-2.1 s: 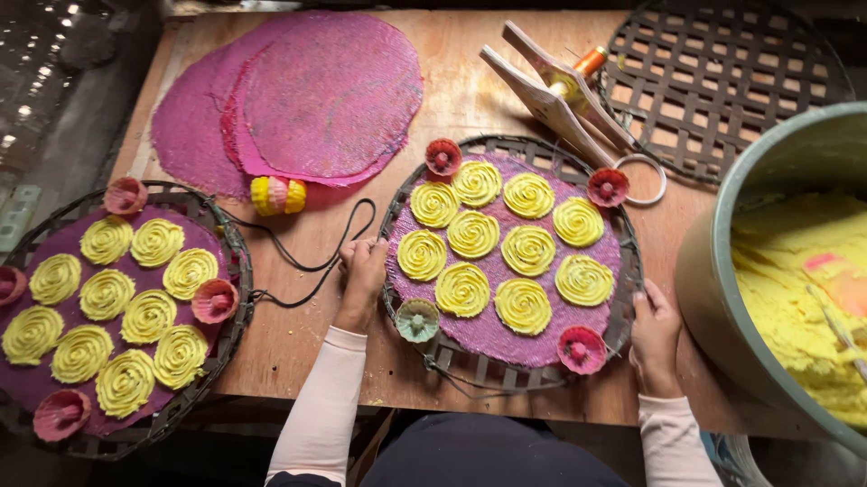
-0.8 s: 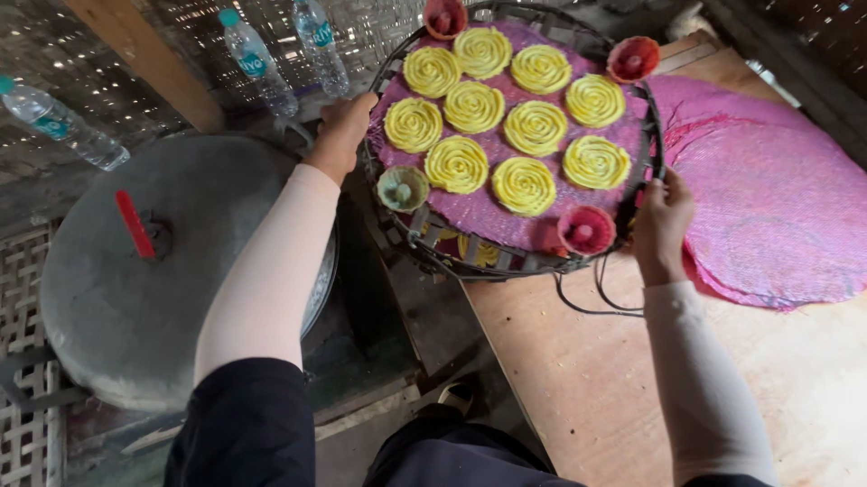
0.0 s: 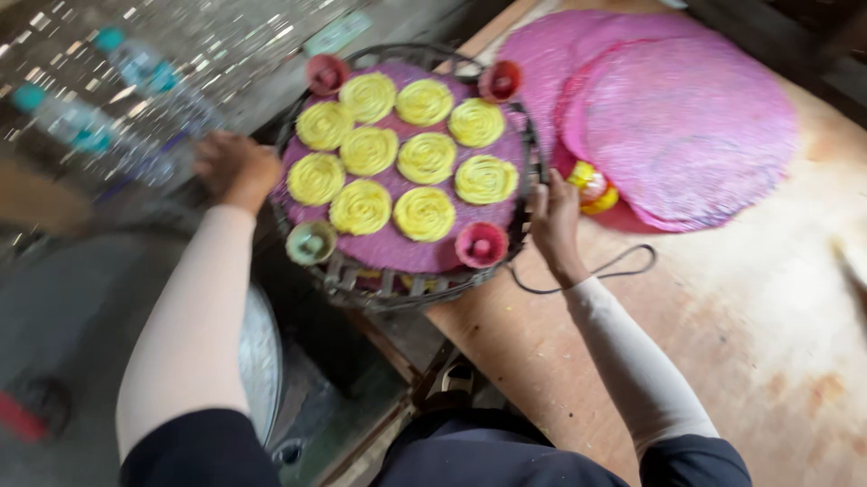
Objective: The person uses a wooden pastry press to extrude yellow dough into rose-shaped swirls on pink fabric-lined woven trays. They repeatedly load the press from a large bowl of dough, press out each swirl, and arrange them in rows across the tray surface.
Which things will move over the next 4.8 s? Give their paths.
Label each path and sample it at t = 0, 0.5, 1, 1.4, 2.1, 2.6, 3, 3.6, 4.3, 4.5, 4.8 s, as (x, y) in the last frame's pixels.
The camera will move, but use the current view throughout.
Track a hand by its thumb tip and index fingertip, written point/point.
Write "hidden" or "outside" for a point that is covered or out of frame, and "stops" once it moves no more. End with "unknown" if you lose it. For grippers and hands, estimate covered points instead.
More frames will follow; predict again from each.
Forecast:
woven tray of yellow dough swirls: (410, 173) (435, 189) stops
dark woven bamboo tray: outside outside outside outside (727, 424) (722, 451) (799, 482) stops
round pink mat with blue streaks: hidden hidden hidden hidden hidden (712, 176) (860, 234) outside (797, 479) outside outside
faded round pink mat: (688, 129) (688, 129) (688, 129) (688, 129) (688, 129) (688, 129) (807, 143) outside stops
left hand: (271, 145)/(233, 137) (548, 210)/(527, 216) (720, 474)/(739, 443) (615, 422)/(598, 429) (661, 259)/(665, 241) (651, 234)/(659, 233) (843, 259)/(833, 253) (744, 463)/(721, 445) (664, 357)/(641, 362) (693, 376)/(687, 351) (720, 375)/(715, 369)
right hand: (543, 180)/(540, 170) outside outside outside outside outside outside outside outside outside outside

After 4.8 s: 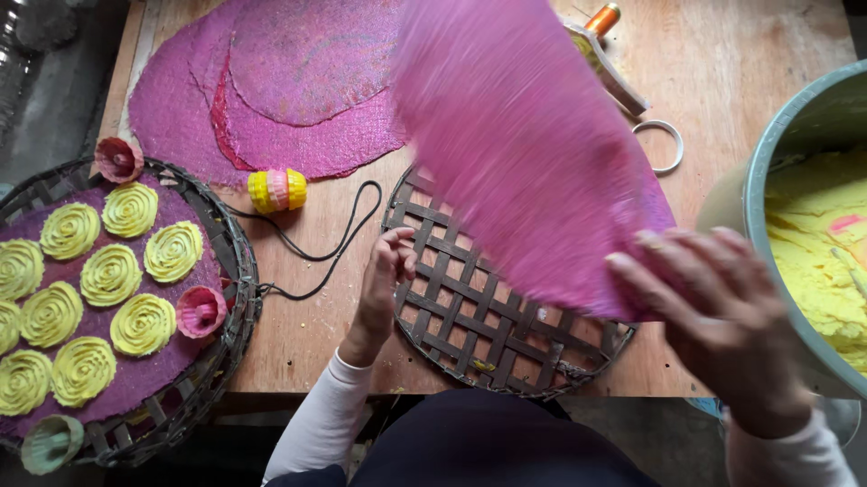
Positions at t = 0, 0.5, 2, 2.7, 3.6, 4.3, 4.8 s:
round pink mat with blue streaks: (528, 156) (521, 243) (530, 233) stops
wooden press half with dough barrel: (553, 69) (553, 69) (611, 59) (573, 248) (524, 261) (521, 257) (532, 260)
wooden press half with plunger and orange nozzle: (596, 51) (596, 51) hidden (502, 246) (472, 273) (462, 263) (468, 266)
left hand: (381, 246)/(413, 231) (402, 274)/(403, 273) (394, 300)/(385, 308) (356, 149)/(412, 115) (382, 195)/(400, 189) (347, 193)/(377, 174) (358, 195)/(385, 182)
right hand: (645, 294)/(621, 262) (551, 340)/(526, 319) (596, 121)/(612, 99) (632, 320)/(595, 299) (583, 280)/(594, 322) (591, 283)/(613, 306) (600, 289)/(621, 312)

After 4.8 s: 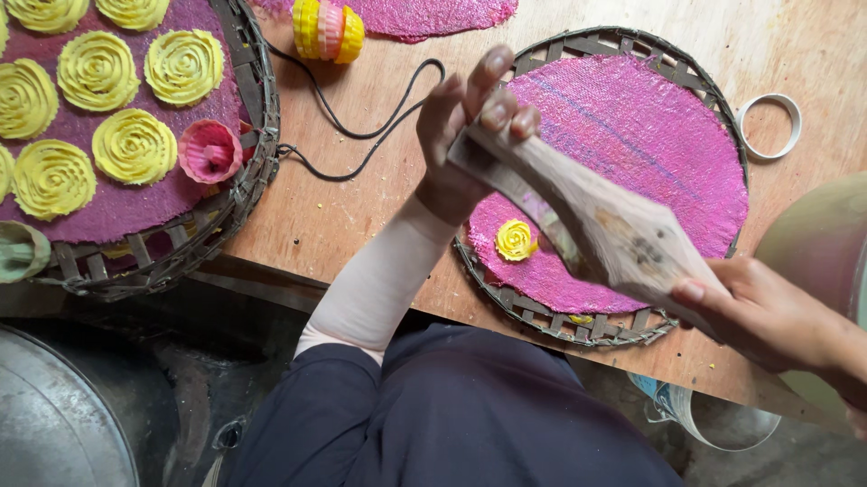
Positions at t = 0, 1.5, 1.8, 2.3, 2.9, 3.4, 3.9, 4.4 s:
wooden press half with dough barrel: (623, 233) (574, 232) (573, 234) (607, 217) (633, 212) (633, 171) (556, 124) (567, 126)
wooden press half with plunger and orange nozzle: (553, 219) (503, 209) (502, 208) (544, 198) (569, 194) (564, 166) (504, 132) (498, 127)
left hand: (451, 80)/(492, 72) (463, 143)/(475, 119) (483, 212)/(490, 206) (494, 257)/(490, 242) (504, 265)/(497, 262) outside (397, 4)/(418, 45) outside/(401, 34)
right hand: (674, 283)/(677, 309) (622, 277)/(605, 259) (620, 285)/(598, 271) (641, 275)/(623, 280) (663, 276)/(639, 281) (679, 223)/(641, 248) (609, 134)/(617, 196) (624, 140)/(639, 198)

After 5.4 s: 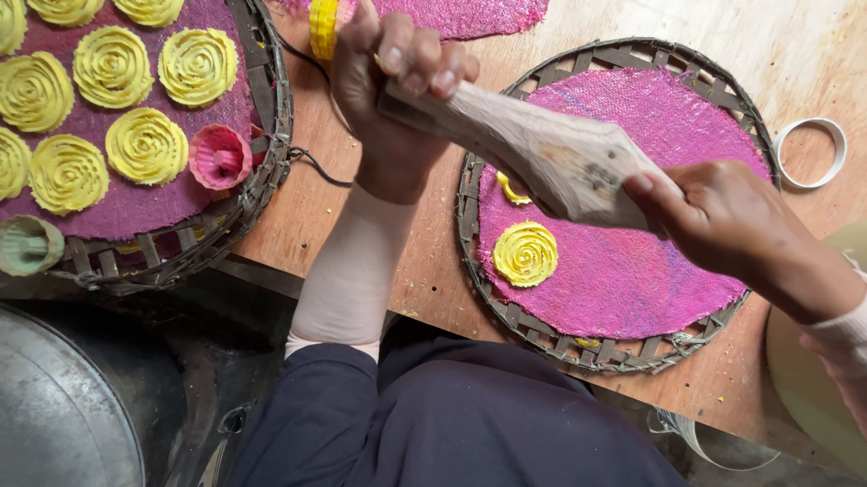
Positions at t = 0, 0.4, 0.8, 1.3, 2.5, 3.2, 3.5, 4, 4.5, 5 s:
wooden press half with dough barrel: (580, 165) (605, 157) (567, 143) (563, 156) (589, 150) (407, 140) (310, 174) (320, 152) (572, 272) (731, 474)
wooden press half with plunger and orange nozzle: hidden hidden hidden hidden hidden hidden hidden hidden (515, 250) (623, 315)
left hand: (354, 15)/(387, 75) (426, 10)/(438, 69) outside/(386, 56) (511, 124)/(526, 100) (490, 196)/(494, 197) (440, 136)/(441, 91) (337, 144)/(334, 128) (341, 148)/(340, 137) (588, 269)/(592, 251) (575, 304)/(591, 298)
right hand: (630, 180)/(664, 229) (658, 173)/(680, 211) (610, 161)/(628, 184) (605, 173)/(621, 194) (634, 167)/(642, 202) (819, 69)/(721, 92) (518, 182)/(487, 174) (515, 161)/(486, 162) (853, 187)/(785, 196) (715, 467)/(743, 474)

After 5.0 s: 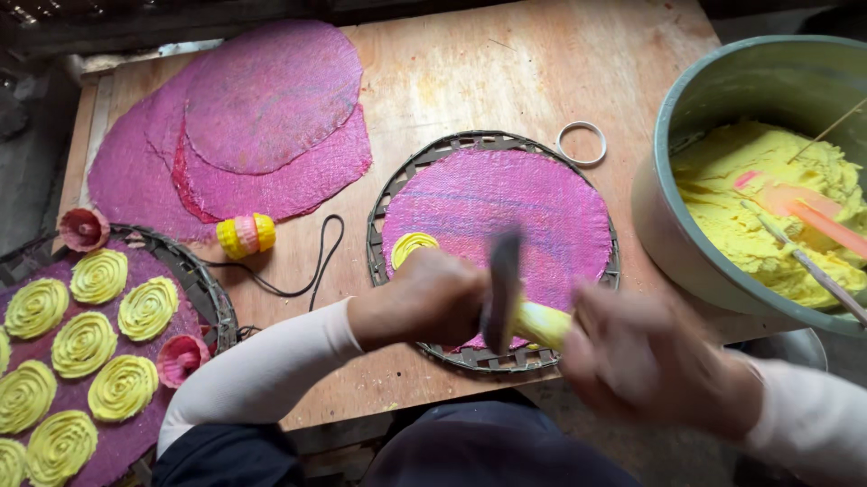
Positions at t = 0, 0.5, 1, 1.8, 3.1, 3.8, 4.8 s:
wooden press half with dough barrel: (596, 345) (506, 302) (564, 237) (534, 233) (463, 251) (505, 248) (647, 148)
wooden press half with plunger and orange nozzle: (507, 298) (595, 206) (550, 136) (500, 138) (458, 154) (501, 152) (617, 102)
dough-covered knife: (813, 268) (813, 268) outside (837, 230) (780, 196) (775, 227) (665, 203)
left hand: (471, 309)/(479, 298) (564, 286)/(582, 235) (531, 216)/(558, 180) (482, 215)/(500, 179) (426, 231)/(447, 174) (490, 207)/(489, 176) (714, 156)/(707, 144)
right hand: (590, 350)/(596, 337) (624, 280)/(641, 233) outside (797, 209)/(795, 206) (745, 181)/(743, 174) (728, 198)/(732, 190) (694, 250)/(663, 245)

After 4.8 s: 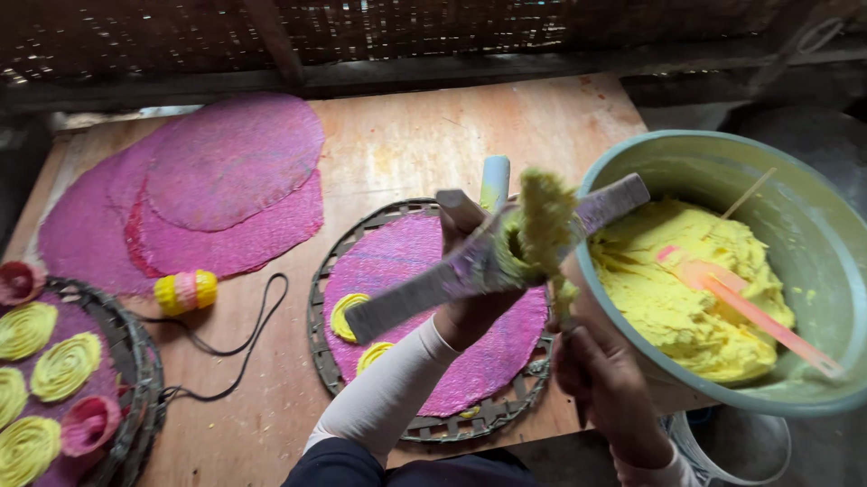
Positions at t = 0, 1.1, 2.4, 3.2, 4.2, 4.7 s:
wooden press half with dough barrel: (508, 250) (463, 258) (469, 233) (484, 232) (378, 259) (402, 314)
wooden press half with plunger and orange nozzle: (477, 210) (420, 201) (426, 183) (446, 183) (472, 325) (576, 320)
dough-covered knife: (558, 291) (552, 270) (608, 300) (589, 278) (708, 342) (708, 342)
left hand: (564, 258)/(558, 247) (525, 226)/(500, 218) (494, 221)/(482, 210) (532, 230)/(519, 209) (406, 282)/(433, 270) (416, 308)/(408, 288)
right hand: (583, 339)/(557, 334) (590, 321)/(599, 300) (645, 358)/(657, 342) (616, 323)/(627, 306) (623, 307)/(612, 303) (591, 343)/(549, 318)

